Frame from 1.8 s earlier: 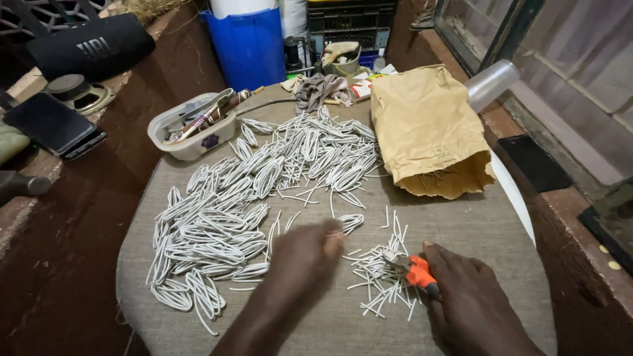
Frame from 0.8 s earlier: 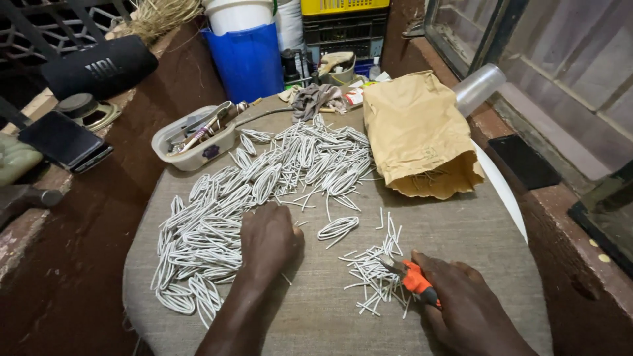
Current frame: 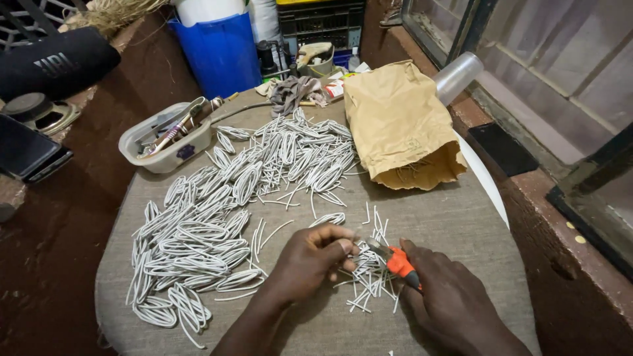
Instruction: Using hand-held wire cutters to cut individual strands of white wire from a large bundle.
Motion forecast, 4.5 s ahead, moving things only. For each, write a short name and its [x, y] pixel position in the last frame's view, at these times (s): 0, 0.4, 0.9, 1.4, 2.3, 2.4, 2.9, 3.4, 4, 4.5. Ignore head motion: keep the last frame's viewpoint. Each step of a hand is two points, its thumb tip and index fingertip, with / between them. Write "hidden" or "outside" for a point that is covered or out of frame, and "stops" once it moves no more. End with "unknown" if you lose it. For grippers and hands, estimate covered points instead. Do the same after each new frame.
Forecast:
orange-handled wire cutters: [398, 262] [396, 261] [398, 262] [400, 266] [406, 272] [407, 273] [406, 257] [401, 260] stops
white wire strand: [354, 240] [361, 245] [363, 247] [368, 252] hidden hidden hidden hidden hidden hidden
white wire strand: [254, 243] [254, 243] [254, 243] [254, 243] [318, 245] [326, 245] [366, 247] [369, 251] [371, 254] [369, 264]
left hand: [349, 244]/[359, 240] [356, 249]/[361, 248] [366, 253]/[364, 258] [371, 257]/[366, 264] [275, 220]/[281, 234] [293, 226]/[302, 241] [365, 255]/[366, 251] [367, 257]/[369, 255] [373, 261]/[372, 258] [371, 259]/[369, 266]
right hand: [403, 290]/[404, 242] [399, 286]/[401, 241] [397, 283]/[391, 251] [398, 281]/[403, 264] [419, 293]/[398, 261] [422, 293]/[399, 255] [412, 277]/[405, 250] [401, 282]/[399, 243] [398, 283]/[393, 242] [401, 277]/[397, 266]

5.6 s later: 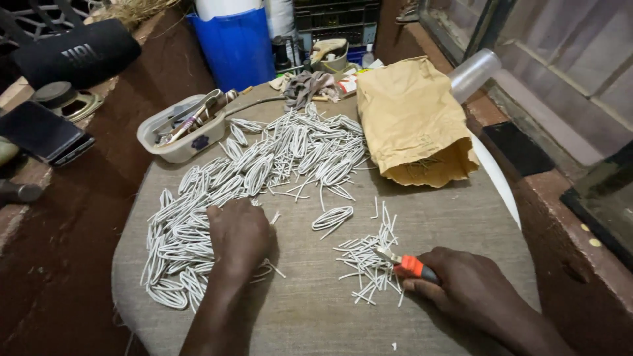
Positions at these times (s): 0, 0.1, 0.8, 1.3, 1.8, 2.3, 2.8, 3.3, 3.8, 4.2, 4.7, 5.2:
orange-handled wire cutters: [409, 267] [409, 267] [423, 251] [404, 255] [400, 257] [407, 266] [408, 269] [411, 267] [413, 263] [402, 257] stops
white wire strand: hidden hidden [359, 222] [368, 239] [370, 240] [378, 249] hidden hidden hidden hidden hidden hidden
curved white wire strand: hidden hidden [274, 230] [274, 230] [274, 230] [274, 230] [274, 230] [290, 221] [318, 209] [369, 231] [365, 232] [370, 232]
left hand: [268, 232]/[259, 230] [272, 225]/[268, 236] [351, 233]/[354, 238] [374, 246]/[375, 246] [373, 242]/[371, 257] [378, 250]/[367, 267] [363, 252]/[361, 268] [283, 239]/[275, 228] [319, 216]/[312, 223] [364, 242]/[365, 241] [367, 243]/[362, 239] [370, 245]/[366, 243]
right hand: [404, 283]/[414, 276] [408, 286]/[423, 280] [422, 272]/[429, 272] [405, 279]/[409, 262] [391, 287]/[406, 261] [400, 283]/[404, 267] [406, 297]/[392, 281] [416, 294]/[409, 259] [419, 291]/[419, 250] [405, 285]/[405, 247] [400, 283]/[398, 249] [399, 280]/[395, 254]

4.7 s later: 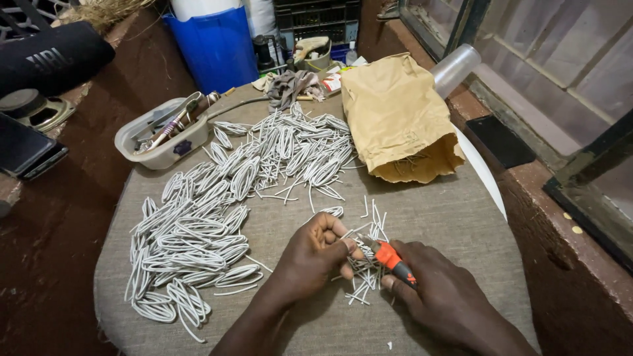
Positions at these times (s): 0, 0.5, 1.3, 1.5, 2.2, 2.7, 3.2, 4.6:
orange-handled wire cutters: [387, 255] [389, 257] [389, 256] [388, 257] [391, 255] [399, 262] [404, 255] [394, 256]
curved white wire strand: [351, 232] [356, 232] [349, 236] [349, 239] [352, 247] hidden hidden hidden
short white wire strand: hidden hidden hidden hidden hidden hidden [356, 229] [362, 244]
left hand: [354, 244]/[349, 239] [358, 245]/[353, 244] [362, 242]/[355, 249] [361, 246]/[354, 252] [361, 248]/[357, 259] [352, 253]/[352, 228] [348, 235]/[364, 230] [364, 250]/[359, 272]
right hand: [388, 281]/[386, 247] [387, 278]/[383, 252] [387, 280]/[386, 244] [385, 280]/[381, 245] [395, 275]/[394, 257] [397, 284]/[386, 269] [406, 278]/[399, 248] [395, 279]/[392, 236]

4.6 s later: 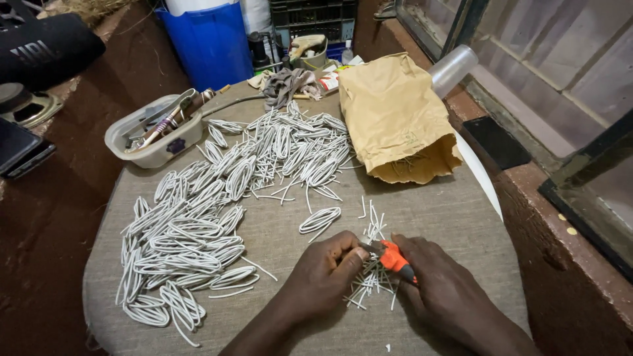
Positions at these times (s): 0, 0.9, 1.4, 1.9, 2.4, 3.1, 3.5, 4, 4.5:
orange-handled wire cutters: [393, 257] [398, 264] [398, 274] [401, 276] [400, 261] [389, 258] [401, 259] [409, 257] [403, 271]
white wire strand: [269, 197] [269, 197] [279, 201] [287, 204] [345, 218] [358, 246] [374, 249] [404, 216] hidden
left hand: [364, 251]/[360, 274] [371, 261]/[360, 274] [254, 224]/[277, 217] [268, 210]/[277, 219] [334, 232]/[337, 239] [357, 250]/[358, 253] [374, 253]/[366, 273] [373, 260]/[367, 275] [284, 247]/[286, 254]
right hand: [394, 280]/[391, 237] [389, 284]/[398, 291] [408, 301]/[393, 258] [415, 302]/[386, 265] [403, 288]/[397, 244] [389, 282]/[379, 261] [391, 279]/[387, 246] [396, 277]/[387, 265] [412, 298]/[392, 258]

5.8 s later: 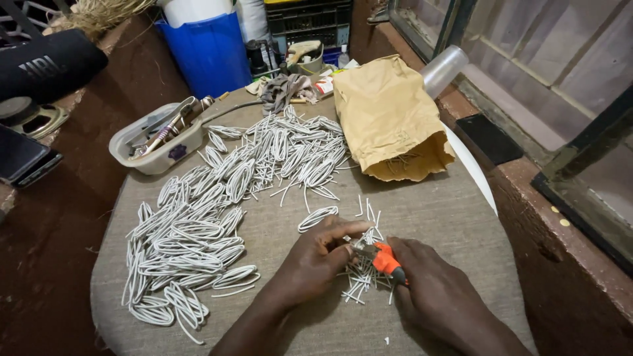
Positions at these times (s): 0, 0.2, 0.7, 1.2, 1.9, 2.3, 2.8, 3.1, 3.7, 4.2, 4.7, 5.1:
orange-handled wire cutters: [385, 259] [385, 262] [386, 265] [386, 263] [391, 256] [383, 264] [402, 253] [409, 257] [394, 254] [389, 255] [399, 258] [407, 254]
white wire strand: [351, 243] [353, 245] [348, 259] [344, 250] hidden hidden hidden hidden hidden hidden hidden hidden
white wire strand: [284, 195] [284, 195] [284, 195] [284, 195] [290, 196] [293, 197] [336, 210] [343, 216] [359, 229] [361, 237] [381, 235] [390, 225]
left hand: [349, 249]/[373, 226] [355, 251]/[373, 234] [356, 260]/[375, 235] [346, 257]/[358, 217] [277, 203]/[286, 203] [291, 212]/[281, 216] [324, 228]/[326, 226] [345, 248]/[348, 254] [352, 240]/[355, 245] [356, 246]/[357, 251] [365, 250]/[363, 252] [354, 246]/[350, 266]
right hand: [401, 284]/[380, 241] [392, 290]/[381, 248] [382, 287]/[380, 257] [385, 284]/[383, 259] [390, 275]/[385, 238] [387, 285]/[378, 248] [399, 270]/[396, 245] [410, 278]/[406, 246] [396, 277]/[393, 241] [387, 277]/[385, 241] [394, 271]/[390, 259] [393, 270]/[403, 274]

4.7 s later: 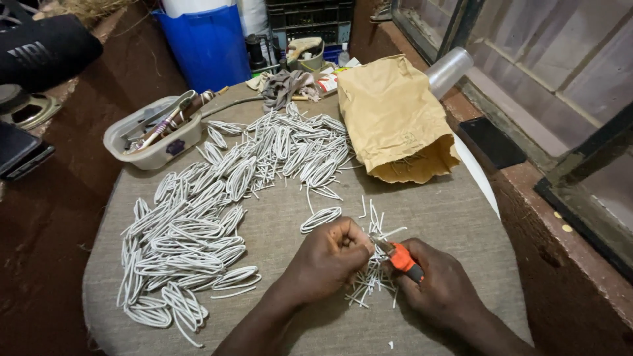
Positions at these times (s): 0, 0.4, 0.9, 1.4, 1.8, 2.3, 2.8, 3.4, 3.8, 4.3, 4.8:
orange-handled wire cutters: [401, 258] [409, 254] [410, 266] [419, 264] [415, 264] [413, 267] [409, 268] [404, 262] [401, 258] [397, 256] [404, 262]
white wire strand: [386, 235] [395, 225] hidden hidden hidden hidden hidden hidden hidden hidden hidden
short white wire strand: hidden hidden hidden hidden hidden hidden [373, 246] [371, 242] [371, 242] [373, 242] [392, 238]
left hand: [368, 250]/[367, 252] [358, 246]/[354, 266] [351, 251]/[351, 268] [336, 253]/[342, 268] [344, 270]/[344, 266] [365, 253]/[358, 268] [368, 255]/[377, 244] [363, 250]/[364, 248] [369, 250]/[367, 250] [368, 250]/[367, 252] [378, 257]/[372, 259]
right hand: [396, 271]/[392, 259] [395, 270]/[405, 275] [405, 286]/[400, 253] [420, 284]/[410, 253] [419, 289]/[409, 254] [420, 292]/[408, 253] [415, 292]/[404, 266] [401, 285]/[399, 255] [396, 279]/[392, 253] [388, 276]/[387, 252] [397, 276]/[391, 256]

